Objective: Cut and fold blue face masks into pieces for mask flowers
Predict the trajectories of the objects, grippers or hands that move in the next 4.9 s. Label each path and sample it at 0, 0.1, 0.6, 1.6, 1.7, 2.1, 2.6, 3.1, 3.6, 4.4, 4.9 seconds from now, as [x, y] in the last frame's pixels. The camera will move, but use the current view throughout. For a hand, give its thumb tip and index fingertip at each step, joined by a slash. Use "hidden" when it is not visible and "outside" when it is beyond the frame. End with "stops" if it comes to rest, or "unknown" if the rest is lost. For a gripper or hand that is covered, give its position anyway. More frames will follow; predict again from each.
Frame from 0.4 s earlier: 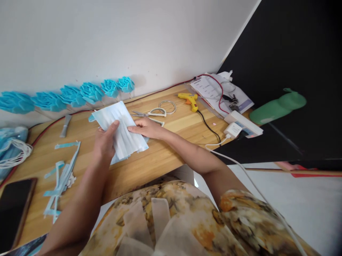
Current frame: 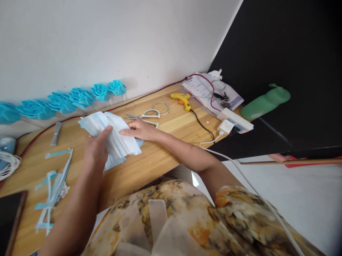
pleated white and pale blue mask sheet: [112, 137] [111, 135] [122, 137] [101, 131] [107, 132] [98, 127] [73, 119] [72, 119] [77, 120] [60, 123] [100, 125]
white-handled scissors: [143, 117] [143, 117] [143, 117] [143, 117] [139, 119] [139, 110] [113, 126] [104, 140] [105, 139] [131, 119] [139, 121]
left hand: [113, 126]/[108, 125] [111, 125]/[107, 127] [122, 129]/[120, 128] [101, 123]/[103, 122] [107, 125]/[107, 124] [100, 124]/[103, 121] [69, 118]/[74, 115] [66, 119]/[71, 115] [77, 122]/[76, 114] [64, 123]/[61, 117] [101, 124]/[103, 119]
right hand: [115, 134]/[131, 136] [115, 134]/[132, 136] [120, 125]/[125, 128] [142, 111]/[141, 108] [144, 118]/[143, 112] [146, 114]/[143, 105] [128, 120]/[117, 124] [121, 136]/[117, 134] [118, 136]/[115, 132] [138, 122]/[135, 112] [148, 123]/[146, 117]

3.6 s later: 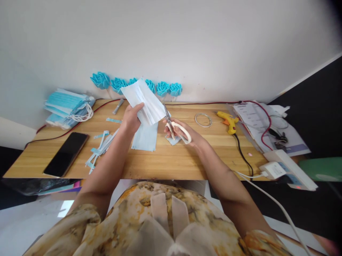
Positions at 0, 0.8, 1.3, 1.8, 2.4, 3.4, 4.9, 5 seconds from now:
pleated white and pale blue mask sheet: [144, 102] [132, 100] [157, 113] [158, 114] [170, 127] [165, 121] [171, 122] [173, 127]
white-handled scissors: [173, 125] [184, 118] [186, 123] [193, 122] stops
left hand: [145, 103]/[144, 98] [135, 100]/[134, 96] [160, 113]/[159, 109] [161, 114]/[160, 111] [167, 114]/[160, 124] [153, 104]/[157, 114] [162, 110]/[157, 121] [166, 114]/[161, 124]
right hand: [171, 127]/[164, 123] [182, 123]/[181, 114] [188, 128]/[187, 121] [185, 119]/[188, 115] [182, 113]/[185, 124] [178, 114]/[182, 125] [184, 112]/[181, 106] [184, 112]/[181, 108]

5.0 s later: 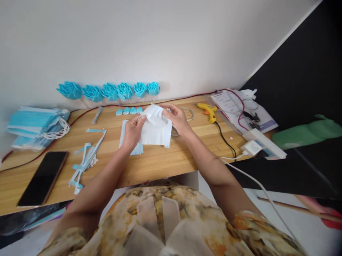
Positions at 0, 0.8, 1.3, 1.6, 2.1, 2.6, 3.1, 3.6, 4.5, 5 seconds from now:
pleated white and pale blue mask sheet: [156, 126] [157, 124] [152, 128] [147, 123] [144, 125] [137, 118] [134, 110] [144, 115] [148, 115] [150, 125]
left hand: [146, 115]/[143, 125] [157, 125]/[153, 128] [145, 116]/[145, 118] [134, 108]/[138, 112] [138, 113]/[135, 114] [125, 106]/[124, 108] [143, 114]/[139, 109] [150, 118]/[146, 117] [137, 110]/[138, 119] [141, 112]/[142, 118]
right hand: [162, 110]/[160, 107] [162, 111]/[162, 114] [155, 116]/[154, 124] [152, 124]/[151, 124] [151, 127]/[157, 130] [149, 128]/[148, 123] [150, 123]/[152, 125] [153, 116]/[160, 125] [160, 112]/[160, 116] [161, 111]/[162, 118]

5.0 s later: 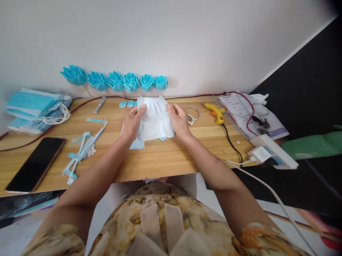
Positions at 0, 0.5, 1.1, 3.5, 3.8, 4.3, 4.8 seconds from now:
pleated white and pale blue mask sheet: [155, 119] [155, 121] [161, 123] [156, 122] [165, 125] [167, 117] [156, 119]
left hand: [147, 104]/[147, 112] [146, 104]/[142, 115] [158, 114]/[153, 120] [151, 105]/[149, 120] [167, 125]/[162, 126] [161, 124]/[157, 124] [157, 113]/[154, 114]
right hand: [168, 105]/[167, 113] [169, 104]/[175, 117] [175, 100]/[179, 114] [160, 113]/[159, 108] [165, 107]/[166, 113] [176, 98]/[174, 104] [164, 106]/[158, 106]

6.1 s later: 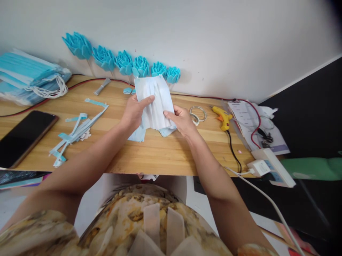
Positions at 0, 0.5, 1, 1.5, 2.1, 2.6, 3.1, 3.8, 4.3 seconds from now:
pleated white and pale blue mask sheet: [154, 103] [155, 102] [154, 103] [154, 105] [169, 116] [178, 110] [170, 114] [168, 104] [168, 101]
left hand: [157, 96]/[152, 94] [158, 95]/[154, 93] [159, 99]/[155, 97] [159, 98]/[156, 97] [171, 125]/[165, 122] [171, 130]/[163, 131] [172, 122]/[166, 120] [169, 112]/[165, 112] [166, 106]/[164, 108]
right hand: [162, 111]/[163, 112] [161, 114]/[161, 109] [161, 111]/[160, 113] [161, 112]/[162, 115] [177, 98]/[177, 104] [194, 91]/[189, 94] [180, 96]/[176, 101] [174, 101]/[171, 107] [168, 106]/[169, 109]

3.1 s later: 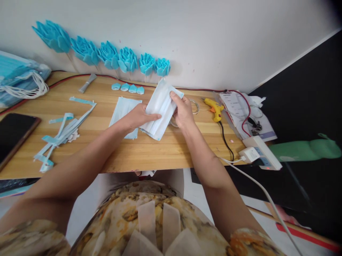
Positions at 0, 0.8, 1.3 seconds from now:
pleated white and pale blue mask sheet: [161, 109] [159, 98] [158, 95]
left hand: [164, 116]/[158, 115] [160, 107]/[156, 107] [157, 100]/[155, 103]
right hand: [170, 88]/[167, 94] [164, 94]/[162, 101] [159, 100]/[160, 103]

